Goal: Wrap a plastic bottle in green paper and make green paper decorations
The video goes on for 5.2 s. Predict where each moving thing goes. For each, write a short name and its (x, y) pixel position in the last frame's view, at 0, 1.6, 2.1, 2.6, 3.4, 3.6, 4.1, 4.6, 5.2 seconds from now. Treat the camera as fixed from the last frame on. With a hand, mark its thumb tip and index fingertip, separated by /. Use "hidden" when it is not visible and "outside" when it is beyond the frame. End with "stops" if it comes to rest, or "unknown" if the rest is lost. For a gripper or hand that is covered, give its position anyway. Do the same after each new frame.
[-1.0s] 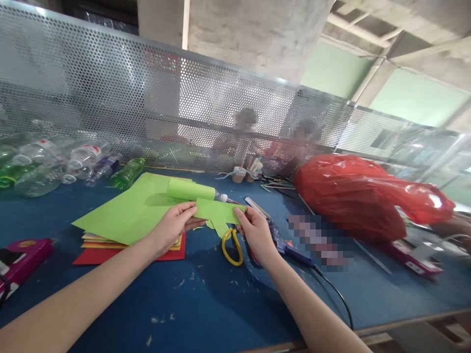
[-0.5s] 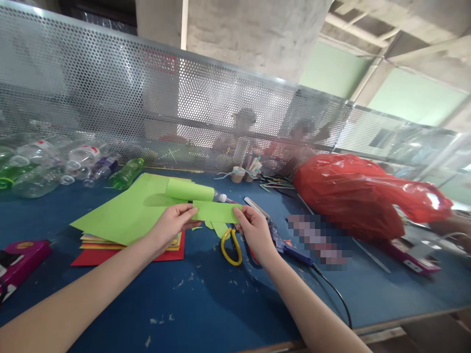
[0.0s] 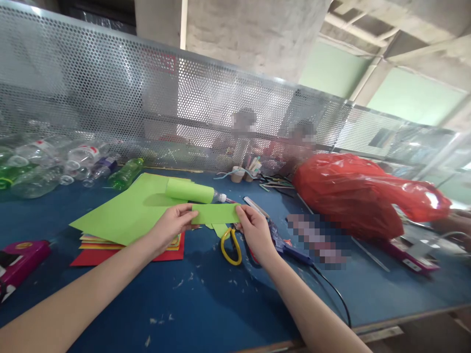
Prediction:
scissors with yellow and red handles: (234, 241) (235, 237) (239, 237) (244, 237) (233, 256) stops
green paper strip: (216, 214) (195, 221) (193, 214) (193, 213) (196, 220) stops
left hand: (202, 210)/(200, 206) (202, 214)/(200, 219) (195, 215)/(196, 210) (197, 208)/(197, 207) (201, 214)/(202, 216) (202, 216)/(196, 213) (202, 218)/(193, 215) (199, 222)/(194, 212) (199, 223)/(191, 210)
right hand: (236, 207)/(233, 215) (242, 236)/(249, 239) unknown

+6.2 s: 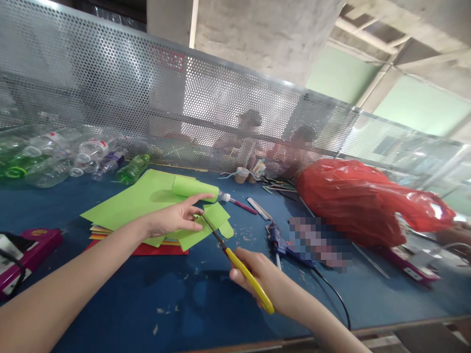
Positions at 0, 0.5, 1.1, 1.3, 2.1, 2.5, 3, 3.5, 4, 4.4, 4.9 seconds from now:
scissors with yellow and red handles: (235, 260) (235, 262) (236, 263) (236, 263) (256, 250) (246, 236) (249, 232) stops
green paper strip: (202, 227) (199, 229) (198, 230) (197, 231) (196, 243) (195, 249) (199, 244) (206, 247) (214, 245) stops
small folded green paper piece: hidden hidden hidden hidden hidden (220, 221) (239, 210) (241, 213) stops
left hand: (204, 228)/(213, 198) (202, 231)/(216, 212) stops
right hand: (225, 269)/(237, 278) (225, 271)/(238, 279) (226, 271)/(240, 280) (225, 272)/(241, 280) (251, 248)/(259, 257) (241, 230)/(247, 231) (245, 210)/(237, 205) (217, 241)/(219, 227) (224, 244)/(225, 239) (223, 244)/(224, 247) (223, 253)/(219, 254)

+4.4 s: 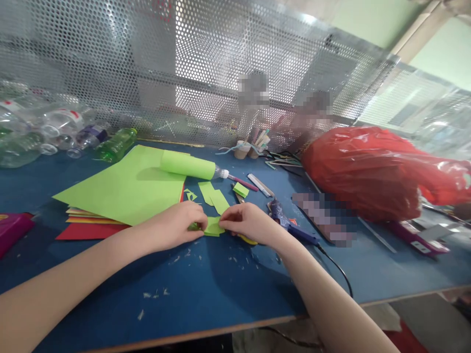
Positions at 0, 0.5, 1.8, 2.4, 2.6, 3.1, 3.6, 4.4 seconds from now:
right hand: (219, 225)/(220, 227) (218, 233)/(215, 235) (217, 231)/(216, 234) (214, 231)/(213, 232) (217, 234)/(213, 233) (218, 235)/(214, 235) (221, 236)/(217, 236) (221, 234)/(219, 235)

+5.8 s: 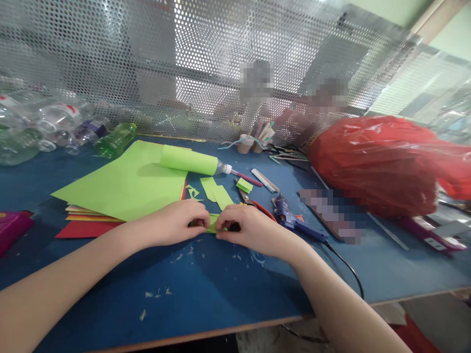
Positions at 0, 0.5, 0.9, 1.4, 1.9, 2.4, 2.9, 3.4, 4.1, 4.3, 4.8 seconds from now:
left hand: (205, 227)/(206, 233) (205, 226)/(206, 232) (206, 226)/(207, 231) (207, 226)/(208, 232) (206, 225)/(206, 232) (206, 225)/(204, 231) (201, 239)/(201, 239) (202, 237)/(202, 241) (204, 234)/(201, 241) (204, 236)/(201, 241) (203, 238)/(202, 247)
right hand: (222, 233)/(218, 233) (224, 233)/(222, 234) (224, 231)/(221, 235) (223, 229)/(220, 234) (224, 228)/(221, 233) (223, 229)/(224, 233) (222, 236)/(221, 241) (223, 237)/(214, 239) (224, 235)/(219, 241) (223, 235)/(217, 240) (221, 243)/(217, 242)

